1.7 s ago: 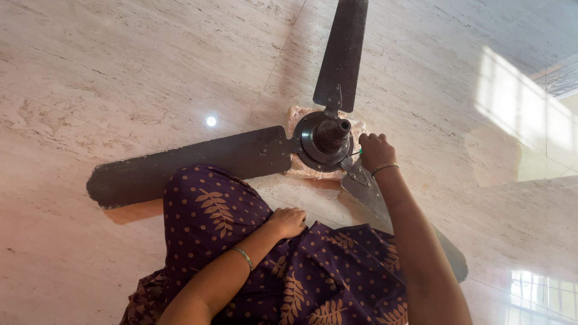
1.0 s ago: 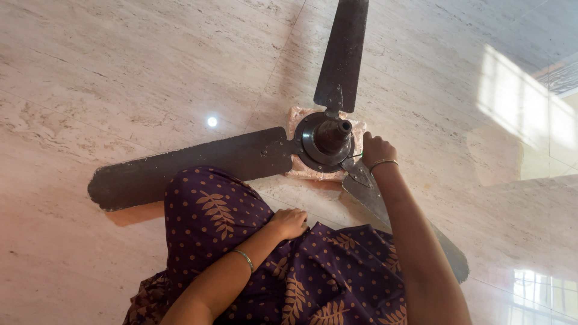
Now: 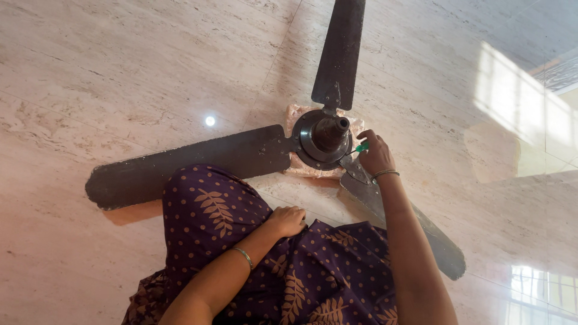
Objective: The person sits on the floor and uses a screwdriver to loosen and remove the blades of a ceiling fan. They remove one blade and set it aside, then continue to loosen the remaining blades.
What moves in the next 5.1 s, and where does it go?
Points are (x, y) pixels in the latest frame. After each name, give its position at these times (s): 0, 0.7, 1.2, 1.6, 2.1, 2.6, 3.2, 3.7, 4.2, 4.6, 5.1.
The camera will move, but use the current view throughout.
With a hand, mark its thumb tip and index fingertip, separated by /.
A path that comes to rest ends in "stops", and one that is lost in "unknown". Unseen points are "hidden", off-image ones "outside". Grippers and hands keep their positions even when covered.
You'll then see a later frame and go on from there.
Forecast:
green-handled screwdriver: (359, 149) (363, 161) (364, 165) (358, 163) (352, 164) (347, 167) (357, 170) (360, 154) (372, 159) (369, 154) (365, 150)
left hand: (303, 223)/(300, 218) (303, 224)/(300, 219) (303, 225)/(301, 219) (303, 224)/(301, 218) (303, 231)/(298, 224) (309, 238)/(315, 225) (314, 229)/(314, 217) (287, 199)/(284, 183) (287, 201)/(289, 171) stops
right hand: (364, 149)/(363, 136) (374, 166)/(365, 157) (370, 170)/(360, 162) (361, 164)/(358, 157) (355, 167)/(351, 161) (355, 166)/(349, 163) (354, 174)/(363, 166) (360, 157)/(364, 143) (371, 154)/(383, 149) (365, 150)/(378, 146) (364, 148)/(374, 135)

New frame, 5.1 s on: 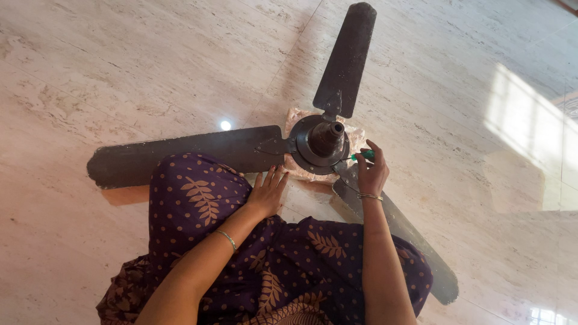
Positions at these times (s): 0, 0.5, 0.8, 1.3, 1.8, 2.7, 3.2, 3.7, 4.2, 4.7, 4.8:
right hand: (357, 154)/(368, 142) (361, 153)/(372, 145) (359, 151)/(371, 148) (359, 150)/(369, 145) (360, 157)/(362, 148) (342, 160)/(344, 159) (343, 161)/(347, 161) (346, 158)/(346, 155) (343, 162)/(345, 160) stops

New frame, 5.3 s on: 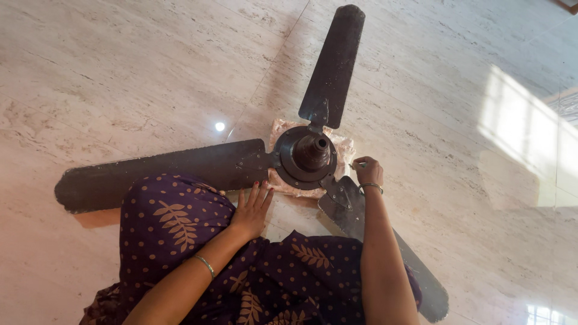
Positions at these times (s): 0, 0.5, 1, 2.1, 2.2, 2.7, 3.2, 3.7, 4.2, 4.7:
right hand: (353, 163)/(356, 161) (343, 169)/(345, 166) (321, 178)/(324, 176) stops

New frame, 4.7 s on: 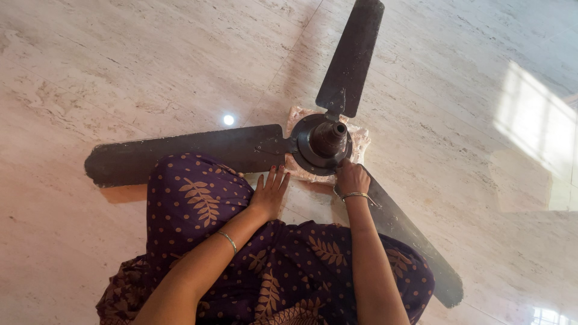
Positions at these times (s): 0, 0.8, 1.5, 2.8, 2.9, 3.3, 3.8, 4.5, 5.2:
dark fan blade with gold ornament: (398, 227) (398, 227) (398, 227) (395, 222) (396, 223) (412, 233) outside outside (217, 65)
left hand: (274, 204)/(286, 173) (274, 204)/(286, 172) (274, 204)/(284, 175) (274, 200)/(285, 174) (274, 200)/(285, 175) (283, 208)/(289, 179) (359, 320)/(411, 235) outside (243, 90)/(223, 30)
right hand: (336, 168)/(341, 167) (341, 169)/(342, 168) (361, 162)/(362, 162) (372, 194)/(378, 179) (374, 195)/(381, 183) (401, 202)/(403, 195) outside outside (389, 251)/(393, 244)

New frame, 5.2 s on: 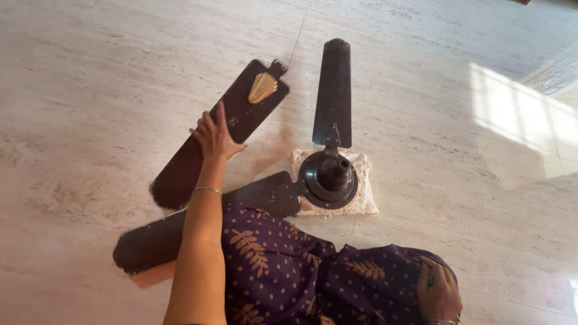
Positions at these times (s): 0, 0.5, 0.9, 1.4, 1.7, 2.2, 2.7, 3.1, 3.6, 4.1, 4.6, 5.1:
green-handled screwdriver: (430, 280) (425, 274) (422, 263) (390, 249) (351, 212) (325, 180) (320, 179) (315, 180) (319, 178) (316, 184) (319, 179) (323, 179)
dark fan blade with gold ornament: (221, 134) (201, 167) (207, 163) stops
left hand: (246, 146)/(218, 101) (231, 174)/(208, 135) (236, 165)/(219, 136) (299, 200)/(286, 161) (294, 205)/(275, 168) (289, 208)/(277, 167) (292, 202)/(279, 167) (293, 200)/(280, 168) stops
right hand: (425, 265)/(426, 258) (417, 258)/(417, 254) (417, 252)/(417, 249) (383, 244)/(385, 228) (353, 215)/(355, 207) (327, 178)/(329, 174) (320, 175)/(323, 172) (314, 175)/(321, 172) (319, 179)/(324, 174) (315, 188)/(331, 189) (321, 169)/(329, 179) (319, 185)/(324, 180)

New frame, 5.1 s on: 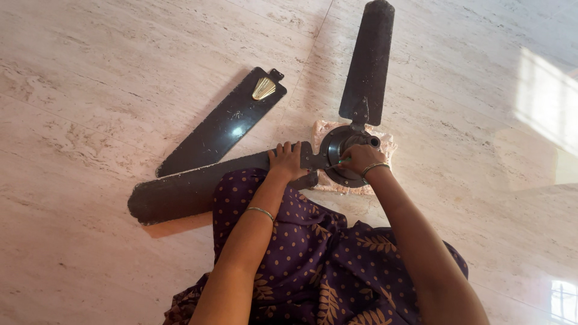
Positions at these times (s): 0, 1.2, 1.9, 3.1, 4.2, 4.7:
green-handled screwdriver: (343, 162) (330, 166) hidden (336, 156) stops
right hand: (338, 168)/(344, 162) (337, 162)/(342, 164) (330, 164)/(335, 168) (330, 159)/(332, 146) (330, 155)/(333, 136) (335, 149)/(336, 141)

